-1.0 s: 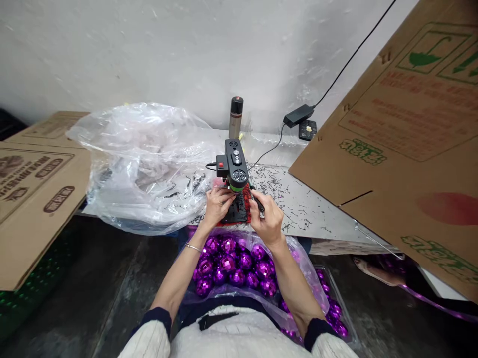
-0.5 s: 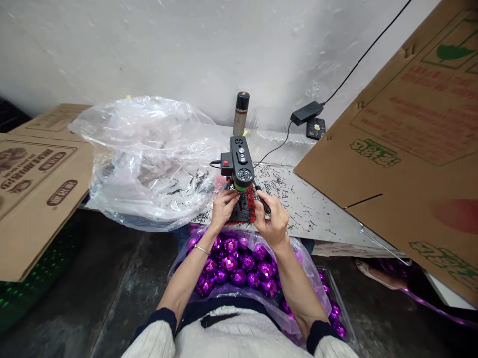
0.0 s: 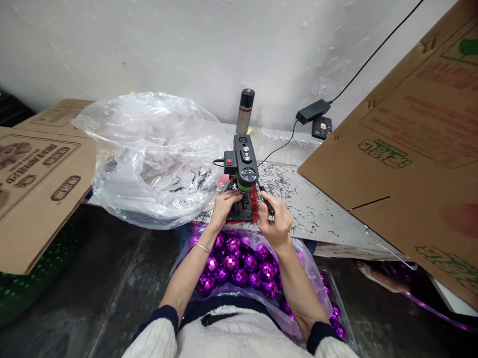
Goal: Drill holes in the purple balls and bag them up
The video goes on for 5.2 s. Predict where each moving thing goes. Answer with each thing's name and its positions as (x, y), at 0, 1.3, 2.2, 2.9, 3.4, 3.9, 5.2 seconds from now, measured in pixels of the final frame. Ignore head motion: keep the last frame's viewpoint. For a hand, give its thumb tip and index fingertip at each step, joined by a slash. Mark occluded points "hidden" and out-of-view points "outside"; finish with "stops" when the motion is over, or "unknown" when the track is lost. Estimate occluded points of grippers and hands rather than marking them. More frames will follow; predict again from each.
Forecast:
left hand: (242, 197)/(243, 194) (238, 190)/(241, 190) (239, 190)/(241, 189) (239, 190)/(242, 189) (239, 190)/(242, 188) (239, 190)/(242, 189) (160, 190)/(151, 178)
right hand: (260, 204)/(260, 191) (241, 196)/(239, 195) (240, 194)/(240, 194) (245, 200)/(241, 198) (244, 198)/(241, 195) (241, 194)/(238, 195) (191, 194)/(188, 184)

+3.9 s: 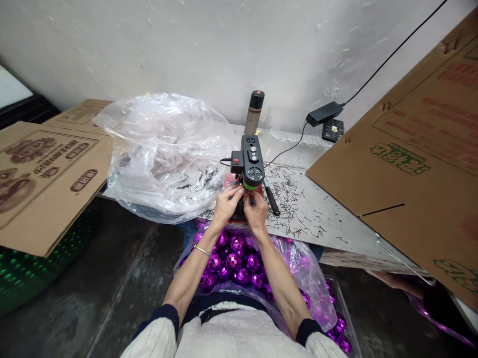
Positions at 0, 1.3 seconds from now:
left hand: (244, 189)/(247, 189) (168, 186)/(160, 174)
right hand: (246, 193)/(243, 194) (197, 190)/(195, 181)

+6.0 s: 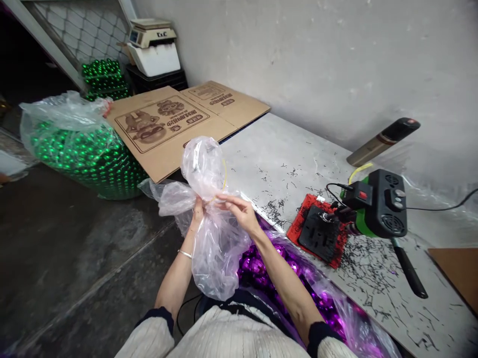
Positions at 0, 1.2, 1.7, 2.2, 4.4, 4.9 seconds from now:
clear plastic bag: (208, 214) (221, 213) (216, 214) (211, 215) hidden (215, 164)
yellow tie strap: (224, 174) (255, 206) (207, 207) (237, 217) (466, 194) (466, 194)
left hand: (206, 191)/(215, 193) (220, 186)/(225, 189) unknown
right hand: (225, 202)/(216, 196) (228, 209)/(231, 213) (235, 214)/(248, 220) (242, 227)/(253, 237) (266, 298)/(259, 269) unknown

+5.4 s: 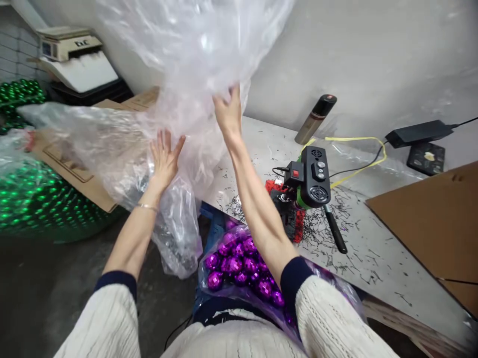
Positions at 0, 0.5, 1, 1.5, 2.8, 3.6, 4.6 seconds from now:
clear plastic bag: (179, 124) (189, 154) stops
bag of purple balls: (254, 273) (254, 273) (272, 291) (272, 288) (272, 289) (273, 296) (270, 294)
small drill press: (306, 185) (306, 185) (306, 185) (306, 185) (297, 183) (304, 179) (298, 179)
left hand: (182, 160)/(183, 141) (220, 181)/(223, 175) (245, 234)/(238, 225) (247, 238)/(247, 238) (260, 239)/(251, 250) (243, 247)/(246, 242) (208, 257)/(204, 245)
right hand: (211, 96)/(218, 84) (248, 252)/(244, 238) (294, 270)/(306, 259) (295, 257)/(290, 252) (279, 194)/(279, 191) (303, 218)/(295, 208) (334, 301)/(368, 307)

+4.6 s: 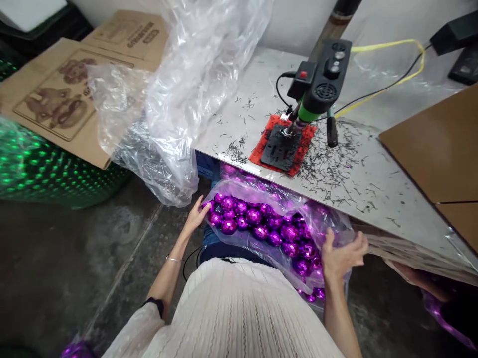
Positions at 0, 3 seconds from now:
bag of purple balls: (269, 229) (209, 275)
left hand: (210, 204)/(206, 196) (134, 252)/(123, 266)
right hand: (327, 229)/(359, 232) outside/(273, 338)

